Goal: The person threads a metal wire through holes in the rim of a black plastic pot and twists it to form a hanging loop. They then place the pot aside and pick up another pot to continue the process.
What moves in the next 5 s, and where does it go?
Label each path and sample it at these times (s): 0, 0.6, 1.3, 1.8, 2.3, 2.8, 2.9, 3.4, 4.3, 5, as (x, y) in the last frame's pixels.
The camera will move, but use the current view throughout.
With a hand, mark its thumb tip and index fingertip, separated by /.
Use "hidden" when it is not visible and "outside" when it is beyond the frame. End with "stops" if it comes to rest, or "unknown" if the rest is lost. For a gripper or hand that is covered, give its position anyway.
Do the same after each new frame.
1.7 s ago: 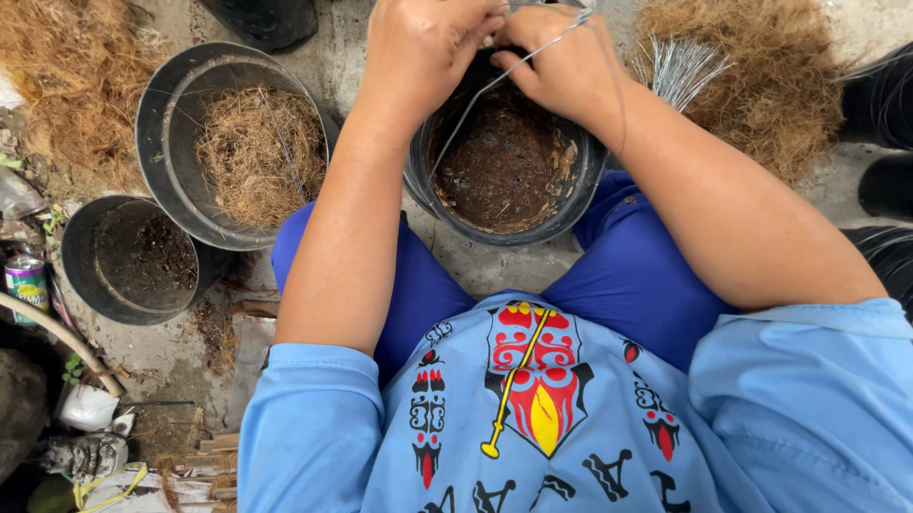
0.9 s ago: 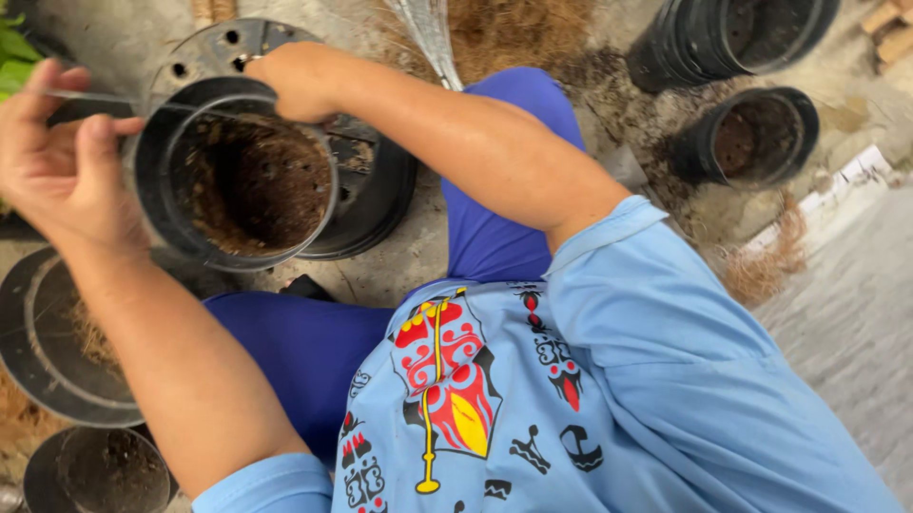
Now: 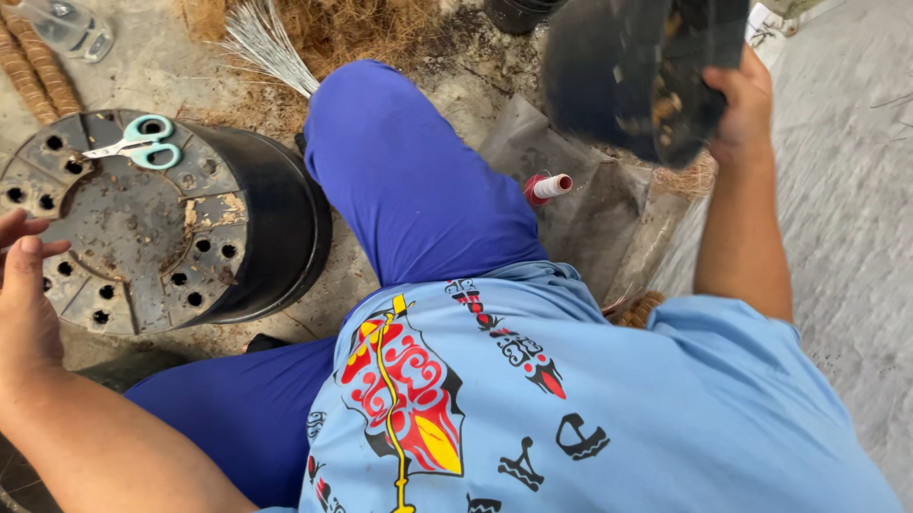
black plastic pot with wire hanger: (645, 71) (702, 75) (701, 64) (670, 59) (669, 55) (659, 53) (659, 55) (702, 78) (632, 5) outside
left hand: (30, 237)/(21, 214) (66, 251)/(56, 232) (91, 254)/(83, 238) (91, 272)/(87, 256) (92, 291)/(84, 274) (97, 291)/(90, 275) (99, 293)/(92, 276) (86, 295)/(84, 281) (107, 301)/(101, 283) (124, 303)/(117, 286)
right hand: (711, 78)/(706, 44) (722, 116)/(715, 112) (690, 112)/(688, 107) (663, 92)/(676, 81) (662, 91)/(680, 79) (659, 80)/(672, 71) (656, 81)/(669, 71) (713, 108)/(726, 93) outside outside

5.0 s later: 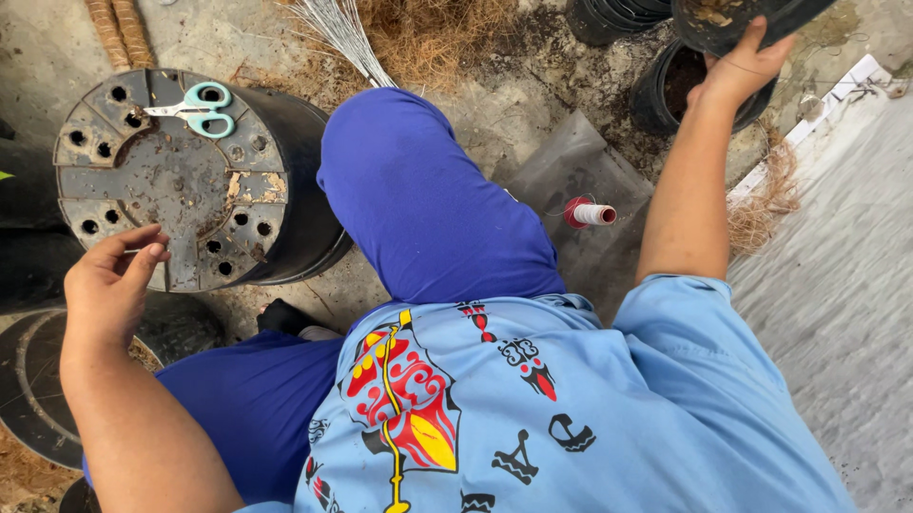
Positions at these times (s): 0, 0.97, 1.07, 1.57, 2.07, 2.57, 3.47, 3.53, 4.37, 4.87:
black plastic pot with wire hanger: (742, 17) (704, 1) outside outside outside outside outside outside outside outside
left hand: (159, 247)/(155, 228) (169, 255)/(165, 236) (169, 257)/(165, 239) (170, 271)/(167, 252) (175, 282)/(170, 264) (173, 282)/(171, 263) (173, 291)/(171, 272) (174, 289)/(172, 269) (174, 304)/(172, 284) (178, 297)/(173, 275)

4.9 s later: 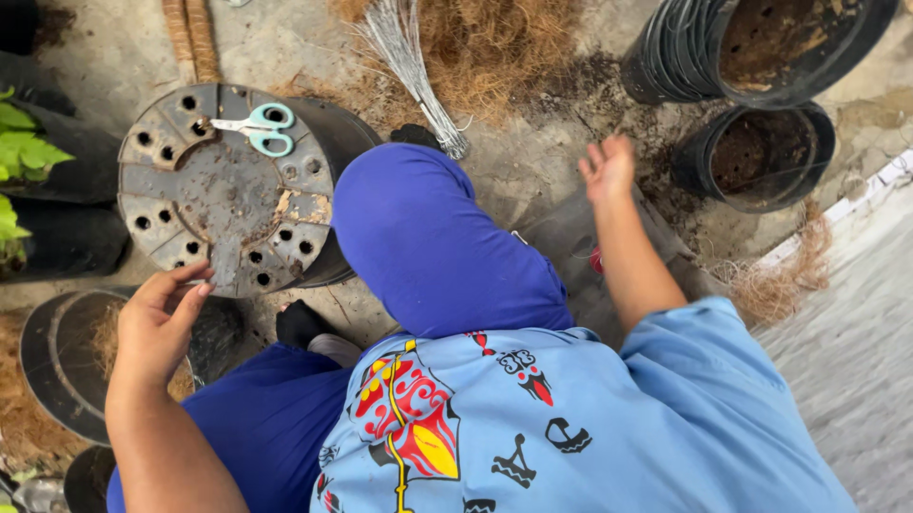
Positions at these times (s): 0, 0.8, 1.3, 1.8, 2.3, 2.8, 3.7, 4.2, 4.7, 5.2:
bundle of metal wires: (414, 78) (414, 78) (416, 68) (417, 72) (597, 117) (853, 278) (755, 197) (758, 213) stops
left hand: (207, 289)/(205, 266) (216, 339)/(210, 309) (229, 374)/(222, 341) (209, 359)/(209, 324) (210, 320)/(214, 284) (225, 292)/(231, 259) (209, 311)/(213, 279) (224, 327)/(225, 294) (292, 342)/(288, 310) (409, 332)/(393, 309)
right hand: (627, 115)/(622, 116) (466, 62)/(476, 35) (429, 129)/(456, 83) (429, 118)/(436, 113) (549, 140)/(550, 158) (844, 234)/(811, 231) (749, 190)/(750, 197) (779, 184)/(770, 177) (700, 48)/(684, 60) (340, 34)/(331, 29)

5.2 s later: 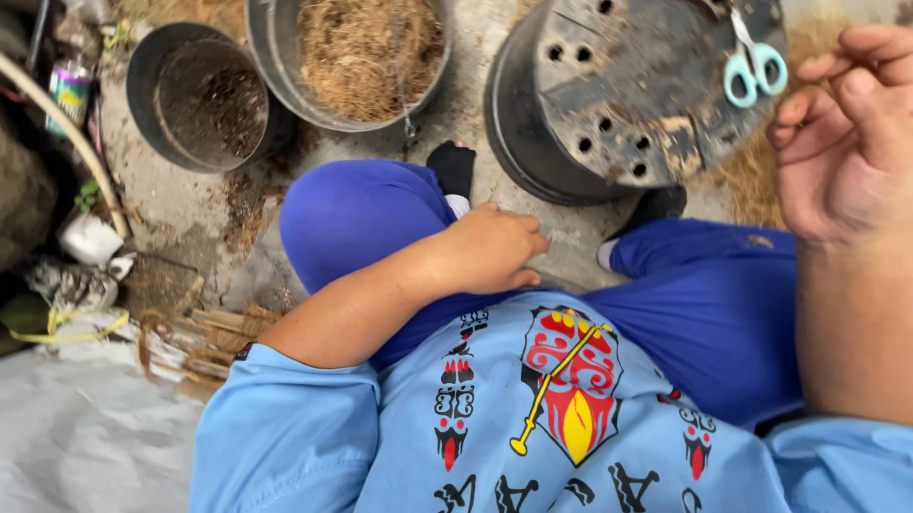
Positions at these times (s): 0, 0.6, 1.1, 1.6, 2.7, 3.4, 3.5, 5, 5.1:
twisted wire hanger with loop: (402, 88) (398, 56) (390, 76) (647, 140) (867, 409) outside outside hidden hidden
left hand: (531, 284)/(538, 255) (436, 105)/(413, 99) (402, 53)/(393, 40) (557, 218)/(584, 194) (616, 176)/(621, 175) (599, 127)/(607, 127) (594, 124)/(602, 122) (521, 234)/(549, 201) (509, 221)/(531, 196)
right hand: (859, 93)/(854, 80) (642, 158)/(634, 130) (618, 194)/(618, 162) (624, 203)/(612, 162) (847, 415)/(815, 400) outside outside (697, 73)/outside (708, 104)/(751, 35)

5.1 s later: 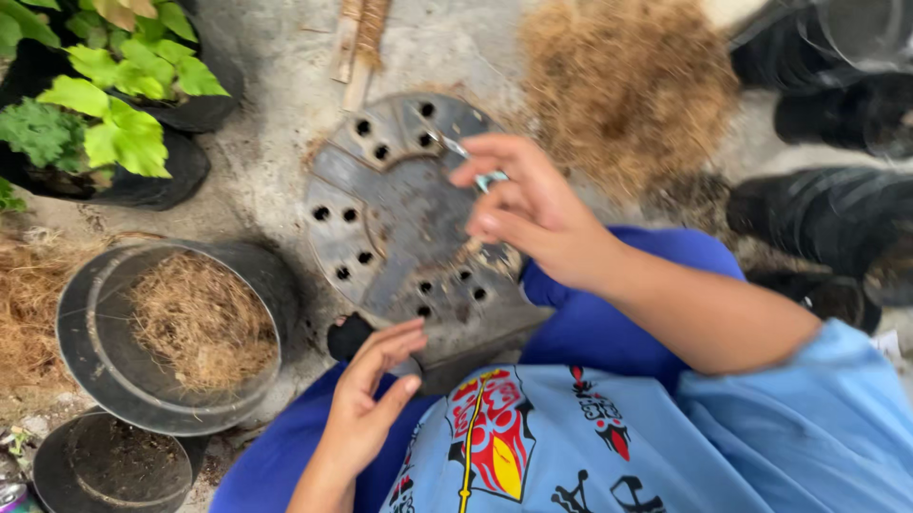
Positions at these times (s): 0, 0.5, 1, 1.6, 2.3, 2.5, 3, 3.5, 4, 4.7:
black plastic pot with wire hanger: (887, 256) (887, 256) (887, 256) (887, 256) (887, 256) (887, 256) (887, 256) (855, 273) (863, 390) outside
stack of black pots with wire hangers: (813, 217) (813, 217) (813, 217) (813, 217) (813, 217) (813, 217) (813, 217) (797, 251) (780, 332) outside
left hand: (421, 382)/(425, 337) (359, 376)/(404, 330) (471, 361)/(460, 333) (368, 473)/(384, 442) (652, 268)/(633, 220) (738, 229)/(721, 192) (779, 173)/(748, 166) (769, 207)/(728, 190) (706, 260)/(666, 245) outside/(866, 30)
right hand: (485, 217)/(474, 142) (502, 213)/(478, 167) (466, 281)/(449, 257) (501, 345)/(501, 324) (737, 313)/(731, 304) (743, 317)/(727, 310) (737, 290)/(716, 267) (725, 305)/(708, 281) (720, 377)/(694, 349) outside/(907, 178)

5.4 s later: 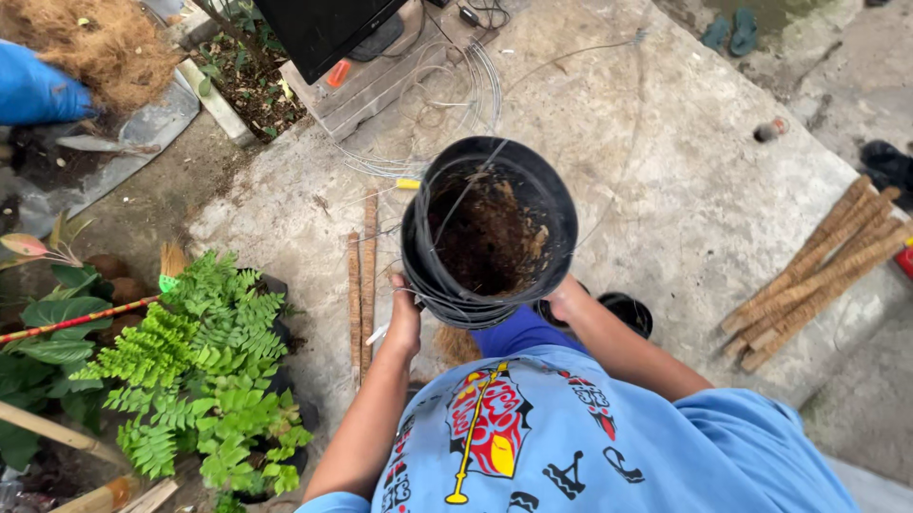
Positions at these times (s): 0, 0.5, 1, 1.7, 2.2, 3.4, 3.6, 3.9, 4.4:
black plastic pot with wire hanger: (494, 221) (434, 83) outside outside outside outside outside outside outside
stack of black pots with wire hangers: (474, 254) (427, 116) outside outside outside outside outside outside outside
left hand: (394, 267)/(419, 255) (344, 166)/(373, 163) (439, 26)/(458, 46) outside outside outside outside outside outside
right hand: (522, 257)/(509, 258) (490, 138)/(476, 146) (581, 47)/(565, 57) (734, 11)/(711, 22) outside outside outside outside outside

